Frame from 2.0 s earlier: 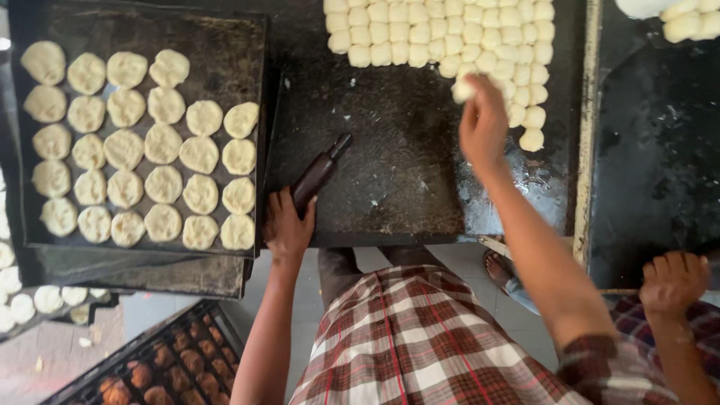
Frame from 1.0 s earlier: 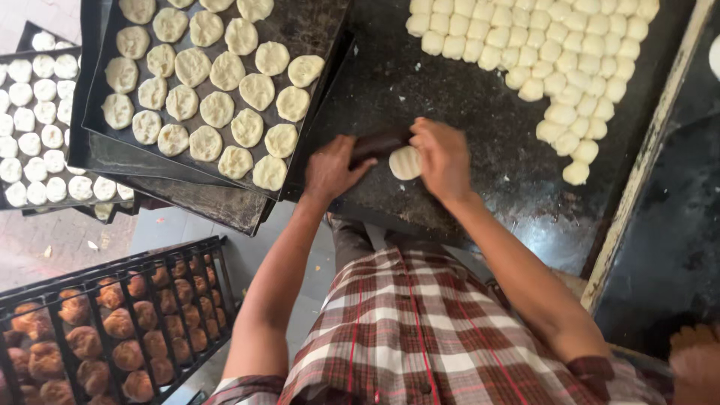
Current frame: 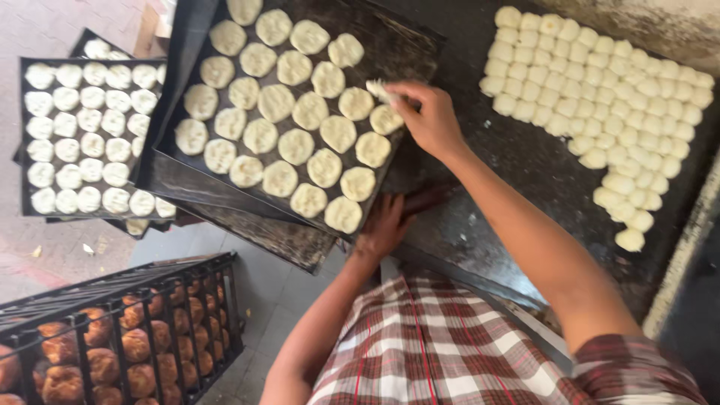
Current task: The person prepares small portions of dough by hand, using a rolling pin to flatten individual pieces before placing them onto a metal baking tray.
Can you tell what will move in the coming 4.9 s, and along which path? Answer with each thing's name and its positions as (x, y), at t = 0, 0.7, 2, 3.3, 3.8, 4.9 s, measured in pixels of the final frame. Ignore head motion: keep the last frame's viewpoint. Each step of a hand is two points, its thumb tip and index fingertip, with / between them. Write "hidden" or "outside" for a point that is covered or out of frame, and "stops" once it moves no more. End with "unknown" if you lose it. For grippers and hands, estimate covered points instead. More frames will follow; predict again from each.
dark wooden rolling pin: (419, 202) (414, 190) (462, 209) (422, 195) (412, 186) (422, 180)
small pale dough piece: (382, 92) (374, 58) stops
small pale dough piece: (606, 197) (609, 172) (406, 72) stops
small pale dough piece: (622, 210) (622, 210) (622, 210) (622, 210) (620, 189) (472, 203)
left hand: (413, 218)/(401, 194) (406, 204)/(388, 182) (450, 220)/(433, 193) (409, 211)/(400, 185) (405, 202)/(388, 180) (425, 193)/(403, 172)
right hand: (398, 110)/(390, 99) (597, 178)/(615, 158) (508, 181)/(503, 171) (476, 85)/(462, 107) (619, 198)/(630, 178) (447, 237)/(467, 195)

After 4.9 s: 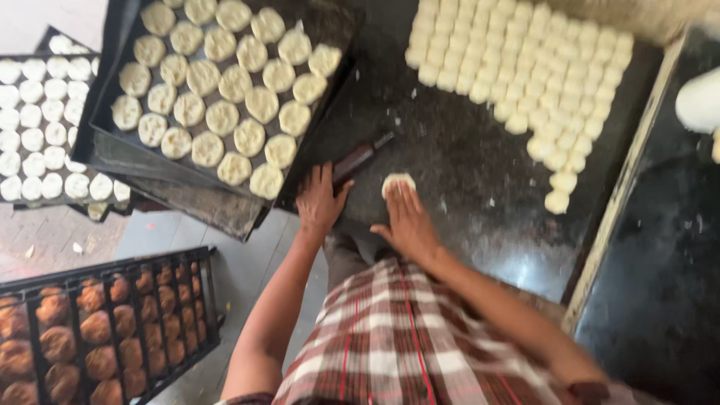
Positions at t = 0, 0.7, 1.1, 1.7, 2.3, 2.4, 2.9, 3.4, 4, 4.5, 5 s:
dark wooden rolling pin: (349, 164) (369, 189) (346, 161) (350, 153) (354, 145) (357, 145) (362, 136) (377, 143) (373, 162) (372, 163) (364, 153)
small pale dough piece: (398, 185) (396, 180) (380, 199) outside stops
small pale dough piece: (564, 181) (564, 181) (564, 181) (564, 163) (564, 145) (586, 146) (497, 158) (413, 169) (411, 168) (236, 37) outside
left hand: (353, 177)/(329, 158) (360, 200)/(349, 176) (344, 181)/(325, 169) (340, 198)/(334, 179) (345, 167)/(327, 150) (352, 163)/(333, 147) (358, 158)/(339, 140) (377, 157)/(355, 136) (370, 180)/(353, 158) (361, 182)/(350, 164) (356, 187)/(346, 171)
right hand: (371, 218)/(388, 177) (414, 176)/(423, 153) (369, 184)/(371, 184) outside (549, 149)/(579, 127) (575, 147)/(607, 124) (443, 151)/(436, 135) (405, 180)/(409, 155) (426, 163)/(435, 148) (256, 33)/(260, 42) (297, 80)/(303, 83)

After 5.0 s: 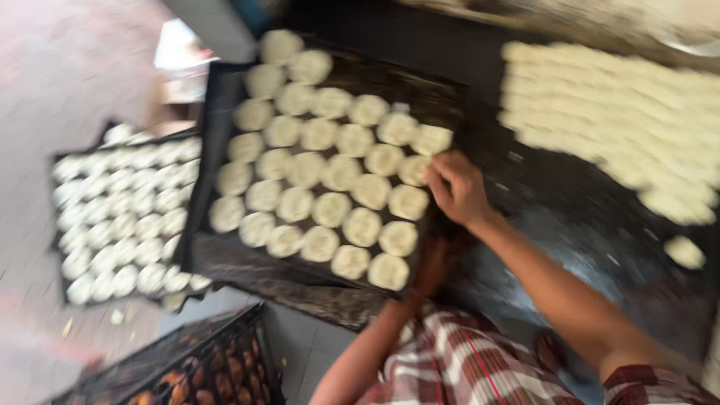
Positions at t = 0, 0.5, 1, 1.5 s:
dark wooden rolling pin: (461, 222) (459, 215) (471, 203) (481, 225)
small pale dough piece: (684, 252) (671, 213) (500, 196) (509, 246)
left hand: (454, 257)/(440, 240) (455, 240)/(430, 222) (466, 233)/(444, 217) (481, 240)/(457, 222)
right hand: (431, 168)/(429, 168) (692, 232)/(701, 209) (529, 219)/(518, 201) (507, 281)/(519, 241)

